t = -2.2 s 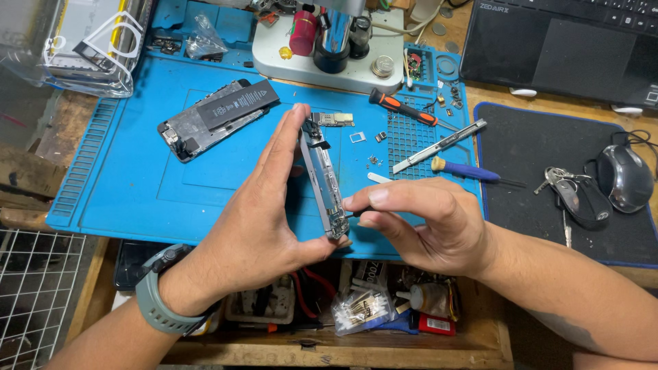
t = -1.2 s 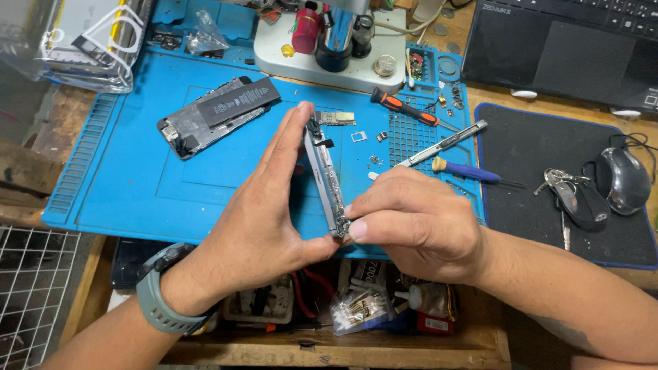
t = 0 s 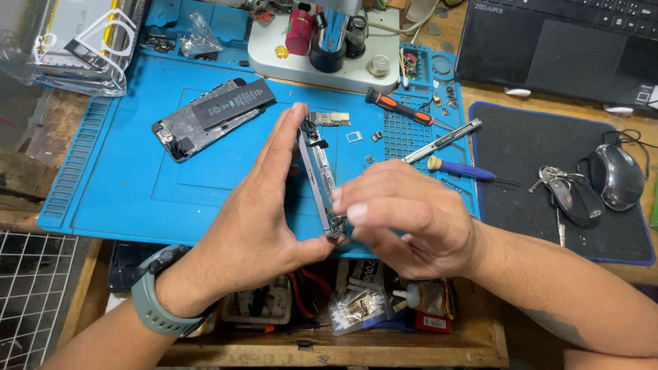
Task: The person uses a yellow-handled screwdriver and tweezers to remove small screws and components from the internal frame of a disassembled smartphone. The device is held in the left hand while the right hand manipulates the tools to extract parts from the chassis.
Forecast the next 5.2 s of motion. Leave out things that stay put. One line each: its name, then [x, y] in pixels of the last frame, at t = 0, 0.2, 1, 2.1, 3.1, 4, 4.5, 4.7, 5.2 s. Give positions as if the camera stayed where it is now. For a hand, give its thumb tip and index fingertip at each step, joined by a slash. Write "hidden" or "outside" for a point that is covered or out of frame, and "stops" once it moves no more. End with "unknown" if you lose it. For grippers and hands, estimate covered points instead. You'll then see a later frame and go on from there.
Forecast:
silver smartphone chassis: [320, 177] [319, 177] [321, 176] [321, 177] [328, 192] [328, 192] [328, 192] [328, 192] [318, 189]
black screwdriver with yellow cap: [364, 214] [365, 214] [365, 213] [397, 181] [437, 103] [438, 117] [448, 115] stops
left hand: [333, 239]/[291, 104] [330, 239]/[291, 103] [334, 238]/[290, 101] [339, 241]/[292, 103] [344, 280]/[299, 139] [388, 346]/[393, 232] [371, 361]/[369, 261] [360, 344]/[340, 246] [310, 254]/[283, 141]
right hand: [353, 238]/[357, 213] [354, 225]/[353, 207] [355, 236]/[356, 211] [382, 204]/[416, 130] [424, 106]/[438, 87] [424, 120]/[437, 104] [438, 118]/[456, 101] [436, 122]/[454, 107] [437, 126]/[456, 109]

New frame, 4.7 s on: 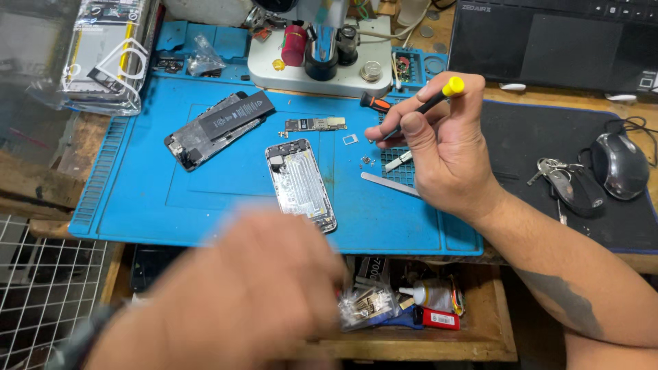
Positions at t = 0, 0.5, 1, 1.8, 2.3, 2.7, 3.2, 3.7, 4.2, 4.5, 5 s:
silver smartphone chassis: [300, 186] [301, 187] [308, 181] [314, 177] [308, 173] [305, 176] [303, 176] [303, 176] [314, 217] stops
black screwdriver with yellow cap: [417, 114] [418, 114] [375, 182] [384, 172] [377, 159] [371, 160] [372, 151] [373, 151] [372, 168] [361, 168] [351, 168]
left hand: [326, 330]/[299, 235] [297, 250]/[265, 143] [305, 249]/[299, 136] [333, 247]/[297, 142] [330, 243]/[277, 133] [329, 245]/[278, 138] [329, 248]/[279, 147] [328, 251]/[277, 154] [323, 292]/[299, 161] [326, 292]/[313, 147] [320, 292]/[314, 149]
right hand: [407, 118]/[426, 102] [408, 120]/[426, 103] [363, 195]/[369, 179] [373, 179]/[373, 166] [371, 168]/[379, 146] [368, 169]/[372, 145] [371, 159]/[377, 137] [372, 161]/[376, 135] [370, 182]/[386, 132] [353, 184]/[360, 142] [343, 181]/[347, 142]

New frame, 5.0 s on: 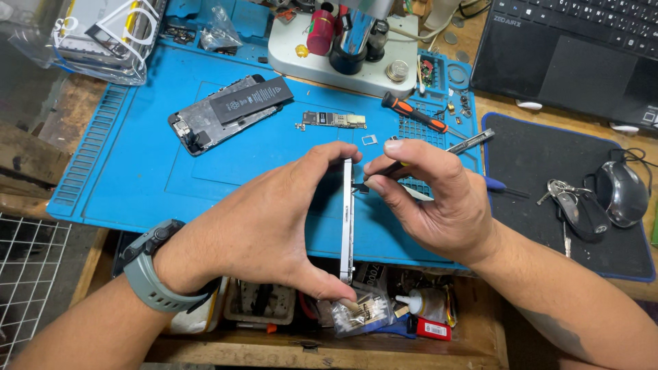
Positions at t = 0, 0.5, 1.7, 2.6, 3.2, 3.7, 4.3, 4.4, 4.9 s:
black screwdriver with yellow cap: [390, 171] [388, 170] [378, 168] stops
left hand: [348, 297]/[353, 146] [348, 301]/[351, 149] [345, 296]/[347, 148] [346, 298]/[347, 152] [345, 298]/[347, 152] [347, 298]/[347, 152] [343, 298]/[352, 171] [343, 299]/[353, 170] [341, 301]/[352, 178]
right hand: [376, 183]/[394, 144] [376, 183]/[394, 144] [369, 185]/[374, 152] [376, 186]/[377, 161] [368, 179]/[372, 151] [368, 189]/[381, 147] [367, 185]/[379, 144] [372, 187]/[383, 144] [369, 191]/[384, 145]

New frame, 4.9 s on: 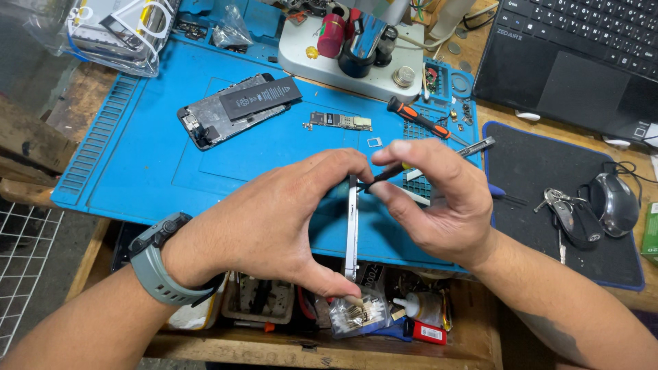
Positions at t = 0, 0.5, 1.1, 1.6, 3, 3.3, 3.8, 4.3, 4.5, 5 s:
black screwdriver with yellow cap: [391, 173] [407, 164] [403, 165] [403, 167] [400, 172] [396, 184] [393, 190] [392, 190] [391, 192] [403, 192]
left hand: [352, 296]/[366, 176] [355, 297]/[366, 167] [356, 296]/[365, 161] [354, 297]/[364, 164] [353, 297]/[361, 146] stops
right hand: [379, 190]/[400, 145] [395, 182]/[433, 115] [389, 181]/[412, 133] [389, 181]/[410, 135] [387, 182]/[406, 143] [382, 197]/[401, 157] [379, 202]/[397, 162] [379, 202]/[397, 163] [377, 203]/[395, 163] [387, 204]/[418, 168]

